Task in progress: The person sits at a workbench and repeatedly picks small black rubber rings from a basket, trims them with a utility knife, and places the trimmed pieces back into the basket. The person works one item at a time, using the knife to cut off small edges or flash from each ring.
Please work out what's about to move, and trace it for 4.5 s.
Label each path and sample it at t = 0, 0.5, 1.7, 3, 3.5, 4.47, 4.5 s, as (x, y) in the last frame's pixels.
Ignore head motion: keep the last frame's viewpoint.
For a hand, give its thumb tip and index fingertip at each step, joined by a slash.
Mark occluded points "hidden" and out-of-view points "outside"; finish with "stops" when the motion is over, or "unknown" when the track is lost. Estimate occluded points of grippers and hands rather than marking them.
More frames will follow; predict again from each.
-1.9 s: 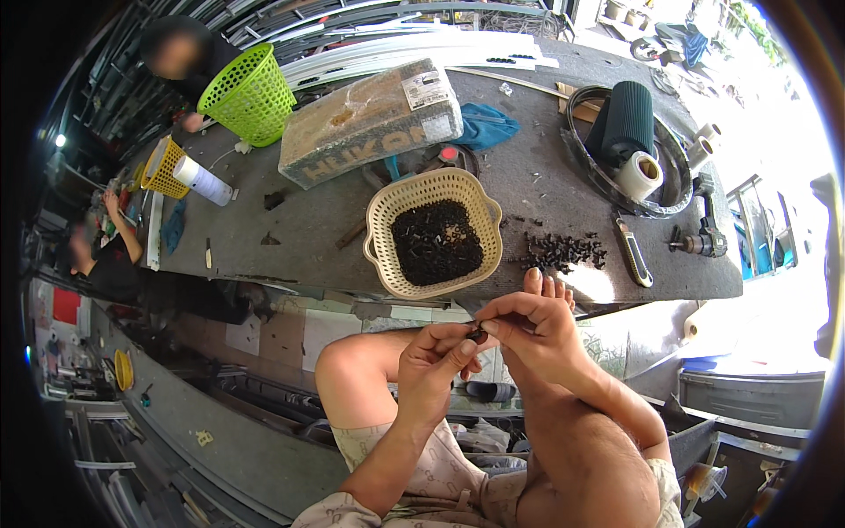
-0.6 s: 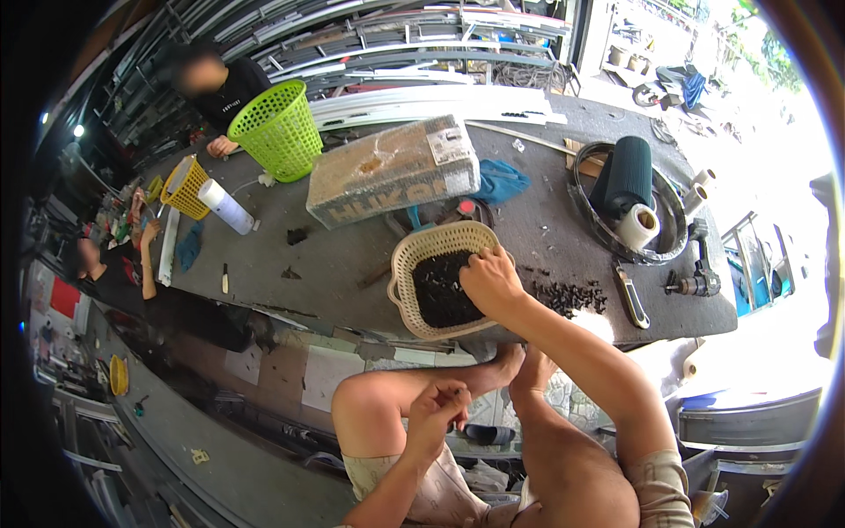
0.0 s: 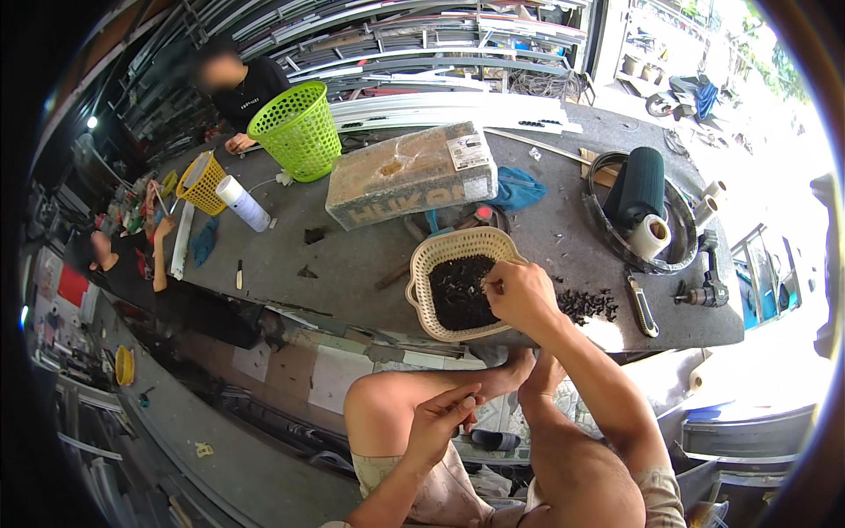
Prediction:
small metal pin: (485, 289) (493, 366) hidden hidden hidden hidden hidden
left hand: (470, 401)/(476, 386) (489, 393)/(485, 381) (505, 391)/(493, 389) (448, 297)/(445, 287) (494, 273)/(497, 261) (509, 445)/(510, 440) (511, 444)/(511, 440)
right hand: (492, 286)/(496, 281) (508, 368)/(508, 360) (510, 382)/(506, 373) (555, 337)/(562, 326) (576, 320)/(580, 311) (538, 256)/(531, 239) (537, 242)/(528, 228)

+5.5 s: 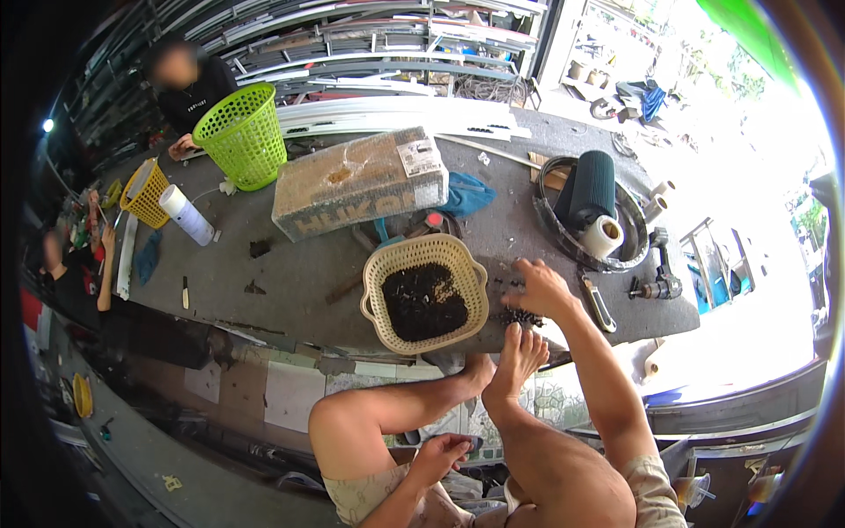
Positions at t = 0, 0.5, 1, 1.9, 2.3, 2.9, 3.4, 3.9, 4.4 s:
handful of small black pieces: hidden hidden hidden hidden (480, 431) (439, 421) (445, 451) (437, 433) (460, 400)
left hand: (468, 445)/(470, 441) (469, 444)/(472, 440) (466, 450)/(467, 447) (473, 444)/(473, 441) (473, 404)/(494, 409) (433, 409)/(452, 407) (447, 436)/(460, 432) (437, 414)/(451, 403) (451, 407)/(452, 399)
right hand: (505, 302)/(519, 270) (492, 305)/(490, 271) (462, 313)/(460, 292) (489, 282)/(499, 286) (533, 281)/(533, 308) (439, 341)/(440, 332) (439, 295)/(442, 289) (469, 308)/(468, 297) (467, 387)/(461, 381)

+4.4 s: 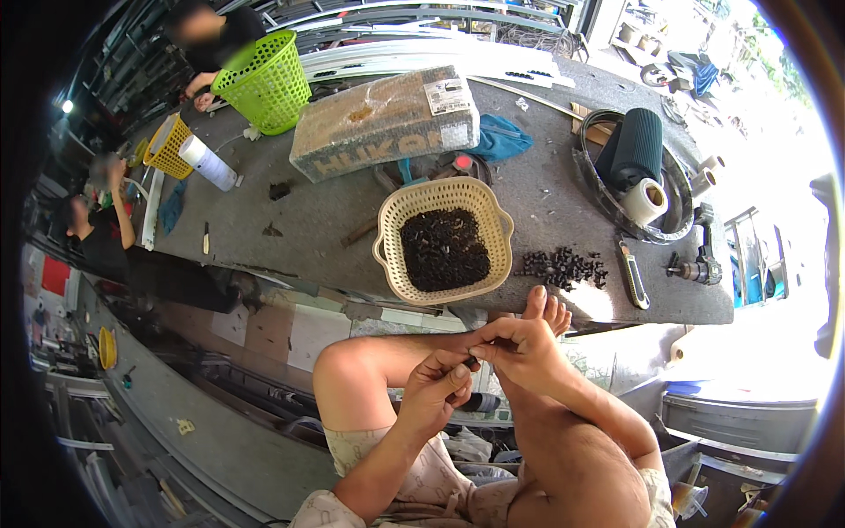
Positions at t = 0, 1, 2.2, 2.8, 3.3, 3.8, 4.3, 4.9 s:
handful of small black pieces: (470, 362) hidden (450, 346) (462, 341) (464, 346) (437, 322) (412, 299) (428, 398)
left hand: (459, 369)/(461, 360) (470, 372)/(468, 350) (440, 352)/(442, 344) (451, 350)/(451, 345) (467, 353)/(456, 350) (435, 298)/(436, 296) (411, 275)/(430, 263) (432, 368)/(454, 369)
right hand: (478, 349)/(473, 341) (474, 359)/(467, 351) (470, 307)/(469, 294) (473, 335)/(469, 324) (477, 343)/(470, 330) (492, 310)/(491, 302) (490, 253)/(486, 241) (479, 264)/(476, 256)

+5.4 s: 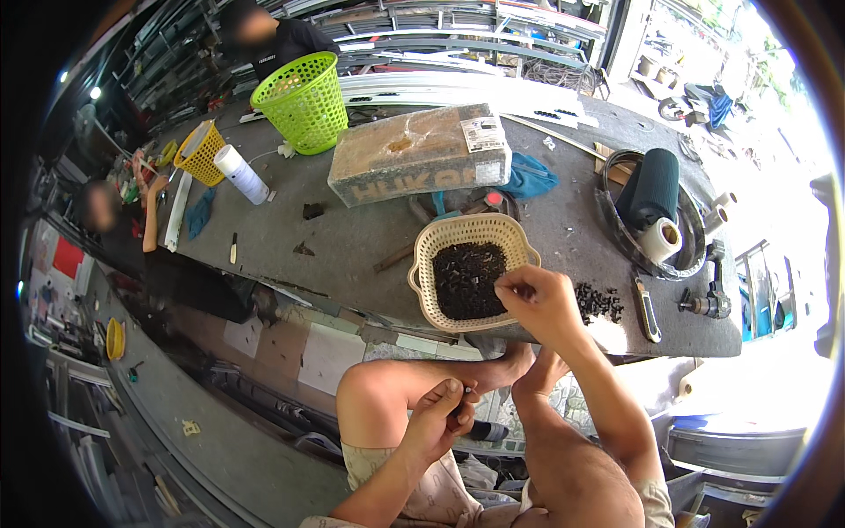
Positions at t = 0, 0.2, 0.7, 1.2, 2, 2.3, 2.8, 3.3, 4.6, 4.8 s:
handful of small black pieces: (461, 403) (474, 382) (483, 374) (486, 378) hidden hidden (471, 364) (484, 365) hidden hidden
left hand: (453, 382)/(473, 382) (461, 377)/(480, 370) (473, 380)/(475, 373) (484, 383)/(476, 382) (468, 385)/(476, 378) (461, 383)/(477, 372) (461, 369)/(466, 360) (478, 372)/(478, 363) (451, 344)/(466, 339) (461, 388)/(478, 392)
right hand: (504, 296)/(505, 287) (504, 344)/(502, 336) (496, 369)/(490, 358) (495, 373)/(491, 363) (502, 292)/(499, 289) (495, 290)/(498, 284) (496, 295)/(503, 291) (490, 355)/(489, 351) (577, 283)/(578, 272) (503, 291)/(502, 287)

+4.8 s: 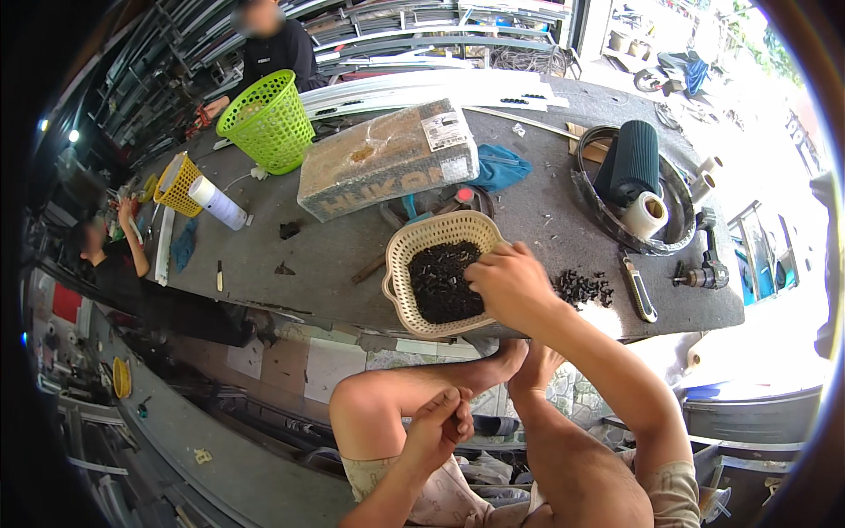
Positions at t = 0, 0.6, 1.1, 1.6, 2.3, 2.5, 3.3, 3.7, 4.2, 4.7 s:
handful of small black pieces: hidden (438, 405) (457, 365) (458, 372) (447, 316) hidden hidden hidden hidden hidden
small metal pin: hidden hidden (464, 349) (469, 360) (502, 340) (505, 332) (529, 325) (514, 323) hidden hidden
small black plastic piece: hidden hidden hidden hidden hidden hidden hidden (491, 323) (496, 355) (488, 381)
left hand: (450, 392)/(469, 395) (424, 380)/(449, 382) (447, 370)/(453, 357) (443, 378)/(446, 375) (429, 322)/(443, 303) (417, 318)/(430, 295) (465, 296)/(466, 289) (489, 331)/(482, 321) (491, 363)/(485, 358) (486, 386)/(477, 385)
right hand: (481, 289)/(480, 286) (468, 281)/(472, 273) (474, 349)/(473, 340) (484, 357)/(478, 346) (511, 334)/(507, 328) (516, 331)/(511, 323) (538, 331)/(533, 324) (524, 331)/(520, 321) (511, 351)/(506, 340) (495, 377)/(489, 369)

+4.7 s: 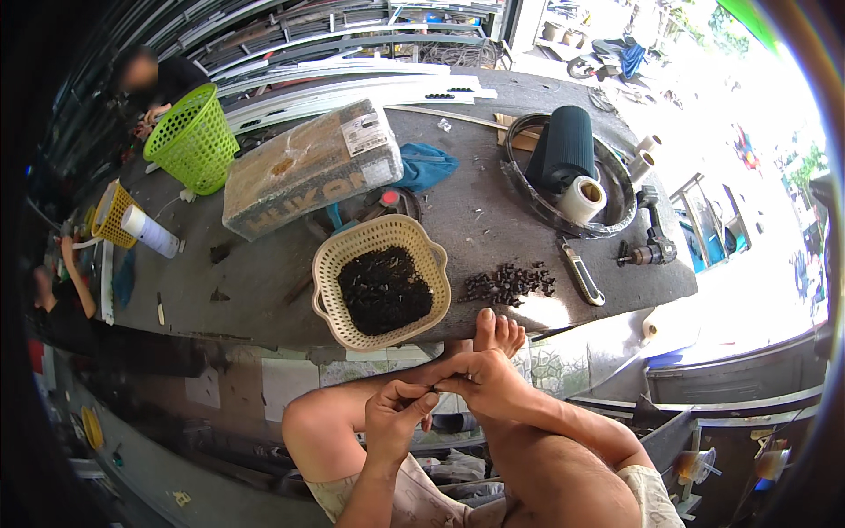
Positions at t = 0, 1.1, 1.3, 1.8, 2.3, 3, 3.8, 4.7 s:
left hand: (433, 394)/(424, 393) (429, 391)/(429, 376) (422, 388)/(423, 375) (414, 396)/(412, 393) (406, 390)/(415, 382) (385, 372)/(388, 370) (403, 381)/(397, 373) (383, 320)/(368, 307)
right hand: (441, 383)/(433, 376) (427, 380)/(417, 373) (418, 380)/(410, 372) (358, 273)/(361, 271) (364, 278)/(368, 265) (398, 363)/(390, 353) (421, 379)/(412, 367) (476, 314)/(474, 305)

